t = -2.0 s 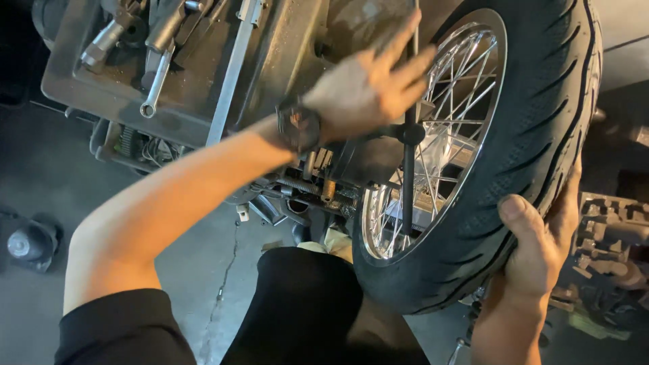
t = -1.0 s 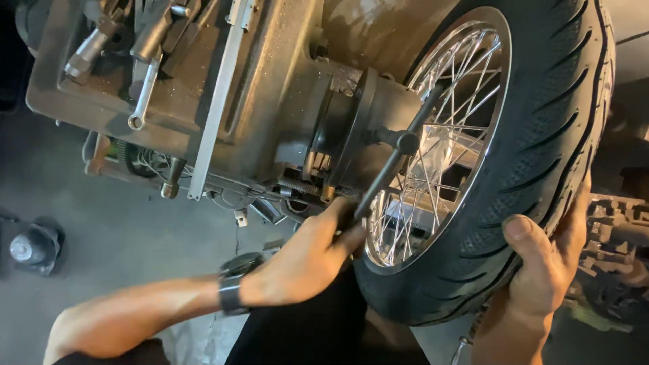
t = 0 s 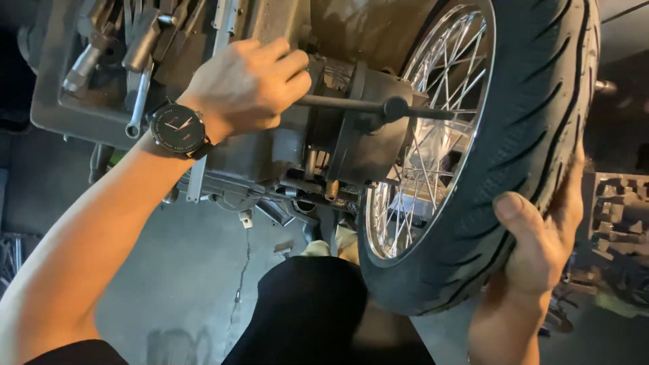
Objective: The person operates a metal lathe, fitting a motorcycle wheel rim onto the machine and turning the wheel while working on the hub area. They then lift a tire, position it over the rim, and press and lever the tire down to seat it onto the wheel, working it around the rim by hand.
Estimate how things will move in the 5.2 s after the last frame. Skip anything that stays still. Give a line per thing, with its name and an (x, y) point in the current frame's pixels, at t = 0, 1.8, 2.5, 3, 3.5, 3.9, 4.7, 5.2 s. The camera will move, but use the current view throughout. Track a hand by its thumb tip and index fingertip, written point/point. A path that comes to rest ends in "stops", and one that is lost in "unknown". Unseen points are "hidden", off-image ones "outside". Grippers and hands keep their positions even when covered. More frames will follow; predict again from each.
spoked motorcycle wheel with black tire: (477, 144) (410, 148) (398, 125) (420, 163) (414, 170) (373, 126) (425, 182) (410, 177)
steel T-handle chuck key: (393, 108) (542, 355) (495, 313) (484, 320) (474, 322) (476, 314) (458, 314) (428, 309)
round steel lathe chuck: (369, 127) (363, 155) (344, 107) (334, 107) (324, 107) (316, 106) (375, 161) (361, 145)
left hand: (277, 102)/(290, 88) (576, 109)/(539, 76) (349, 263)/(337, 240) (517, 155)/(495, 115) (510, 173)/(472, 140) (356, 272)/(344, 252) (494, 269)/(445, 214) (416, 295)/(374, 259)
right hand: (504, 197)/(556, 111) outside/(546, 356) (482, 311)/(478, 303) (472, 318)/(468, 309) (463, 320)/(460, 312) (464, 316)/(461, 307) (448, 315)/(444, 306) (424, 315)/(425, 304)

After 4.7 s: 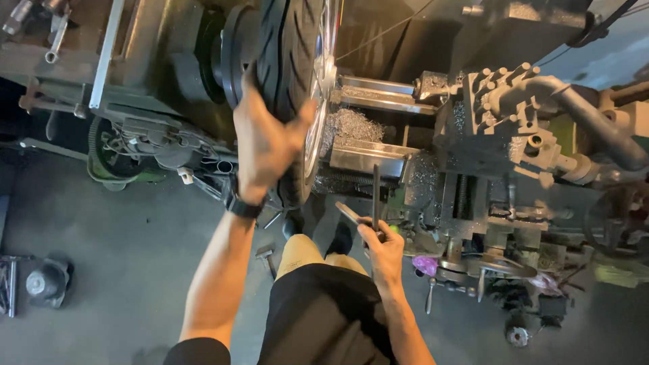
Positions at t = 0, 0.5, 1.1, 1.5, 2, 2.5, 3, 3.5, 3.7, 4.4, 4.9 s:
spoked motorcycle wheel with black tire: (296, 81) (300, 94) (340, 86) (340, 86) (340, 86) (340, 86) (340, 86) (301, 84) (301, 82) (304, 89) (312, 84)
steel T-handle chuck key: (372, 227) (352, 234) (233, 243) (248, 166) hidden hidden hidden hidden hidden hidden hidden
thick brass cylinder: (281, 151) (281, 151) (281, 151) (281, 151) (283, 159) (285, 168) (334, 238) (403, 124) (361, 125) (382, 174) (372, 184)
round steel lathe chuck: (239, 56) (248, 64) (251, 62) (251, 62) (251, 62) (251, 62) (251, 62) (251, 62) (251, 62) (228, 61) (255, 61)
left hand: (313, 101)/(261, 55) (306, 188)/(260, 153) (243, 256)/(234, 236) (253, 176)/(252, 176) (303, 154)/(297, 153) (289, 184)/(282, 183) (325, 264)/(321, 234) (298, 93)/(259, 42) (299, 94)/(258, 47) outside (306, 198)/(272, 160)
right hand: (361, 228)/(359, 222) (348, 238)/(350, 232) (246, 260)/(232, 239) (248, 242)/(248, 226) (293, 237)/(301, 230) (306, 247)/(315, 240) (343, 240)/(335, 238) (417, 122)/(393, 121) (380, 121)/(365, 128) (395, 164)/(385, 166) (381, 176)/(373, 182)

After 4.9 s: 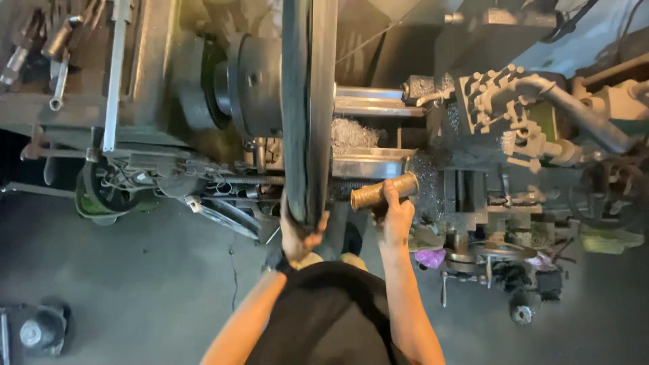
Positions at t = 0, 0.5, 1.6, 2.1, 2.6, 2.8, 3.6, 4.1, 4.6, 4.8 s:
spoked motorcycle wheel with black tire: (308, 101) (310, 97) (318, 86) (318, 82) (318, 78) (317, 83) (311, 92) (310, 91) (315, 89) (318, 86)
thick brass cylinder: (384, 192) (380, 195) (396, 85) (399, 50) (404, 104) (392, 145) (383, 179) (385, 186) (393, 147) (407, 86)
round steel lathe chuck: (257, 87) (259, 83) (241, 92) (241, 92) (241, 92) (243, 92) (257, 93) (253, 92) stops
left hand: (322, 213)/(286, 180) (277, 92)/(250, 59) (332, 128)/(271, 57) (333, 130)/(271, 60) (336, 83)/(268, 22) (346, 18)/outside (264, 160)/(256, 140) (327, 178)/(277, 141) (331, 125)/(274, 75) (335, 106)/(285, 57)
right hand: (390, 183)/(382, 189) (384, 185)/(372, 193) (406, 79)/(394, 86) (414, 44)/(393, 55) (421, 88)/(403, 89) (409, 128)/(392, 127) (395, 166)/(380, 166) (395, 173)/(380, 174) (396, 142)/(390, 135) (414, 81)/(413, 78)

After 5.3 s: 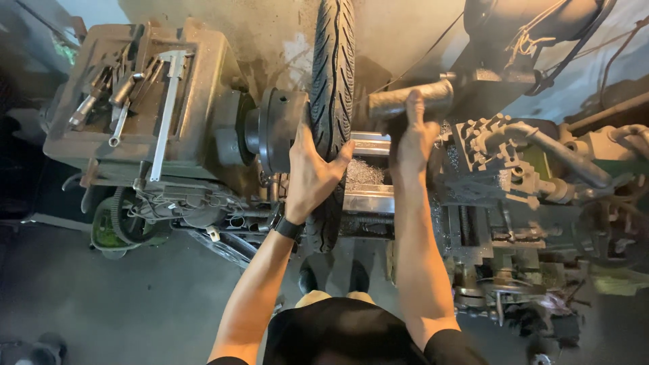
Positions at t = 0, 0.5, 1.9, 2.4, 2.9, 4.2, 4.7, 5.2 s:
spoked motorcycle wheel with black tire: (332, 122) (329, 132) (325, 140) (327, 139) hidden (330, 133) stops
thick brass cylinder: (410, 99) (410, 193) (393, 221) (391, 227) (408, 229) (398, 222) (391, 215) (405, 209)
left hand: (350, 144)/(310, 103) (355, 83)/(316, 76) (334, 234)/(302, 202) (289, 182)/(284, 170) unknown
right hand: (417, 93)/(410, 112) (422, 183)/(408, 181) (400, 211)/(391, 213) (395, 216)/(388, 217) (413, 219)/(403, 220) (400, 213)/(393, 216) (394, 204)/(387, 209) (410, 203)/(404, 207)

